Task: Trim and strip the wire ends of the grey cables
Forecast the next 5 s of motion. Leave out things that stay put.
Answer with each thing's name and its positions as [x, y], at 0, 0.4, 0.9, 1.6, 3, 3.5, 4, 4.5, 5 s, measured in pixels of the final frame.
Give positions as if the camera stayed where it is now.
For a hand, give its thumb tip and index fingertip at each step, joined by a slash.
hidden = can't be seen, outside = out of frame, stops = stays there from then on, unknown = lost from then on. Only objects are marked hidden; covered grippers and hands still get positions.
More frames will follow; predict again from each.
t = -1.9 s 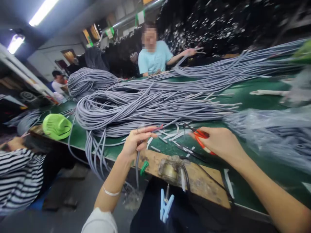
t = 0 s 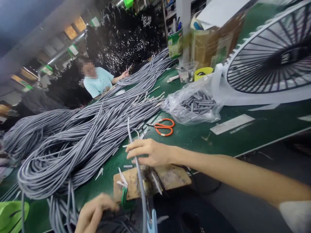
grey cable: [137, 159] [122, 148] [129, 145] [134, 144] [131, 144] stops
thin dark metal pick: hidden hidden hidden [147, 125] hidden hidden [149, 141] stops
left hand: [102, 201]/[114, 211] [121, 130]/[123, 131] [129, 135]/[131, 134] [139, 143]/[143, 144] [133, 141]/[136, 136] [135, 142]/[136, 142] stops
right hand: [134, 159]/[128, 160] [140, 146]/[130, 150] [146, 137]/[146, 139] [132, 127]/[138, 133] [137, 138]/[143, 147] [137, 139]/[144, 149] [138, 137]/[146, 143] stops

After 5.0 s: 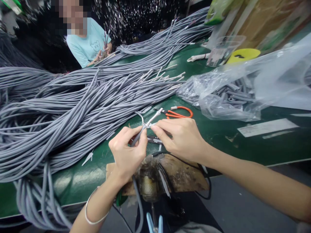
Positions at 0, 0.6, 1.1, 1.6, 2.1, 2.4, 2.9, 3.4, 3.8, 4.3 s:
grey cable: [137, 137] [136, 136] [136, 136] [138, 137] [132, 132] [136, 129] [134, 132] [141, 136] [140, 136] [130, 131]
left hand: [144, 129]/[145, 130] [144, 130]/[146, 130] [143, 129]/[145, 131] [144, 130]/[145, 131] [140, 127]/[145, 126] [142, 124]/[147, 122] [141, 126]/[145, 121] [147, 129]/[149, 122] [146, 129]/[148, 123] [132, 122]/[140, 122]
right hand: [154, 126]/[160, 136] [150, 128]/[155, 138] [149, 128]/[152, 135] [151, 123]/[151, 132] [153, 156]/[148, 157] [152, 122]/[154, 132] [151, 126]/[154, 137] [148, 125]/[155, 138] [150, 125]/[150, 133] [154, 125]/[158, 136]

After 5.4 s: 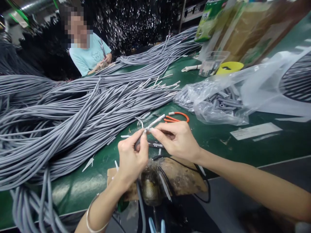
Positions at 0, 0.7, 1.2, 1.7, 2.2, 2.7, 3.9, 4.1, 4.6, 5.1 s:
grey cable: [138, 140] [136, 136] [140, 140] [139, 143] [146, 142] [120, 135] [140, 141] [141, 143] [134, 136] [138, 135]
left hand: [145, 134]/[149, 132] [140, 128]/[146, 129] [146, 134]/[148, 130] [143, 137]/[145, 131] [148, 140]/[150, 134] [126, 127]/[132, 131] [141, 137]/[143, 129] [146, 141]/[145, 132] [138, 130]/[140, 136] [140, 130]/[143, 139]
right hand: [152, 129]/[158, 141] [155, 125]/[161, 136] [152, 128]/[158, 140] [151, 136]/[151, 142] [154, 133]/[154, 140] [162, 160]/[159, 165] [149, 137]/[147, 143] [149, 131]/[153, 142] [152, 126]/[152, 130] [153, 126]/[154, 130]

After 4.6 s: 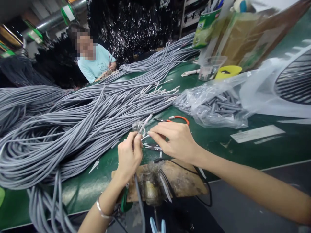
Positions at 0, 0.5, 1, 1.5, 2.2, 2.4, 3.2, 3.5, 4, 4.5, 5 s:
grey cable: [136, 140] [139, 139] [139, 143] [141, 144] [141, 144] [139, 146] [143, 140] [141, 141] [133, 142] [133, 145] [136, 146]
thin dark metal pick: hidden hidden hidden hidden hidden hidden [158, 132] hidden hidden hidden [165, 135]
left hand: [138, 134]/[141, 140] [140, 134]/[144, 143] [139, 139]/[143, 147] [142, 139]/[143, 151] [144, 137]/[143, 150] [130, 130]/[132, 142] [145, 134]/[147, 144] [141, 139]/[145, 146] [139, 140]/[139, 135] [140, 141]/[141, 137] [142, 144]/[144, 138]
right hand: [150, 130]/[151, 135] [151, 130]/[153, 134] [150, 134]/[154, 139] [153, 136]/[158, 140] [145, 142]/[153, 151] [154, 149]/[161, 159] [149, 131]/[147, 136] [161, 113]/[159, 121] [151, 136]/[148, 140] [151, 138]/[153, 143] [151, 133]/[153, 143]

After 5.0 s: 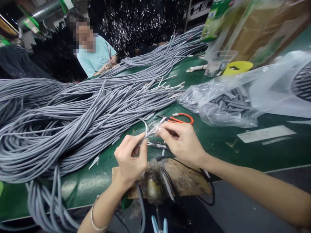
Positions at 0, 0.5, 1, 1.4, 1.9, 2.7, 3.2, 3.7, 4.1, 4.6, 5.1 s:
grey cable: [140, 142] [147, 141] [138, 145] [140, 142] [140, 143] [141, 142] [133, 142] [137, 144] [140, 143] [135, 147] [144, 144]
thin dark metal pick: [172, 133] [175, 127] [172, 135] [169, 142] [165, 151] [161, 139] [172, 172] [176, 156] [179, 145] [183, 131] [187, 119]
left hand: [145, 141]/[148, 135] [144, 148]/[154, 151] [142, 144]/[142, 139] [142, 144]/[139, 142] [139, 142]/[145, 139] [142, 140]/[144, 138] [134, 136]/[134, 135] [141, 139]/[141, 137] [141, 138]/[146, 133] [121, 132]/[129, 141] [148, 138]/[150, 143]
right hand: [156, 129]/[158, 141] [160, 121]/[163, 133] [226, 67]/[238, 93] [142, 148]/[148, 142] [157, 142]/[154, 152] [146, 138]/[146, 142] [161, 162]/[157, 172] [157, 131]/[160, 123] [162, 134]/[154, 138] [150, 135]/[153, 126] [150, 135]/[152, 141]

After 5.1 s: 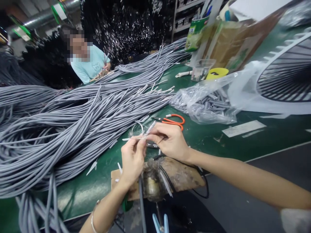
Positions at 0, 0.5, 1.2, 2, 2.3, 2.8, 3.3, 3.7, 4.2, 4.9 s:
grey cable: [141, 143] [134, 143] [141, 144] [142, 145] [144, 144] [138, 145] [135, 147] [136, 147] [142, 149] [132, 141]
thin dark metal pick: [177, 118] [179, 109] [169, 120] [158, 134] [159, 134] [160, 135] [161, 140] [163, 144] [153, 147] [156, 135]
left hand: [145, 137]/[147, 143] [135, 135]/[138, 145] [143, 137]/[145, 145] [143, 137]/[142, 152] [147, 139]/[147, 151] [136, 133]/[139, 142] [119, 136]/[125, 147] [122, 134]/[126, 144] [123, 130]/[129, 141] [135, 141]/[139, 131]
right hand: [146, 134]/[149, 140] [162, 110]/[164, 114] [150, 136]/[152, 145] [147, 147]/[144, 137] [147, 143]/[144, 128] [148, 137]/[149, 128] [153, 128]/[151, 121] [148, 141]/[142, 135] [150, 143]/[148, 148] [151, 136]/[150, 139]

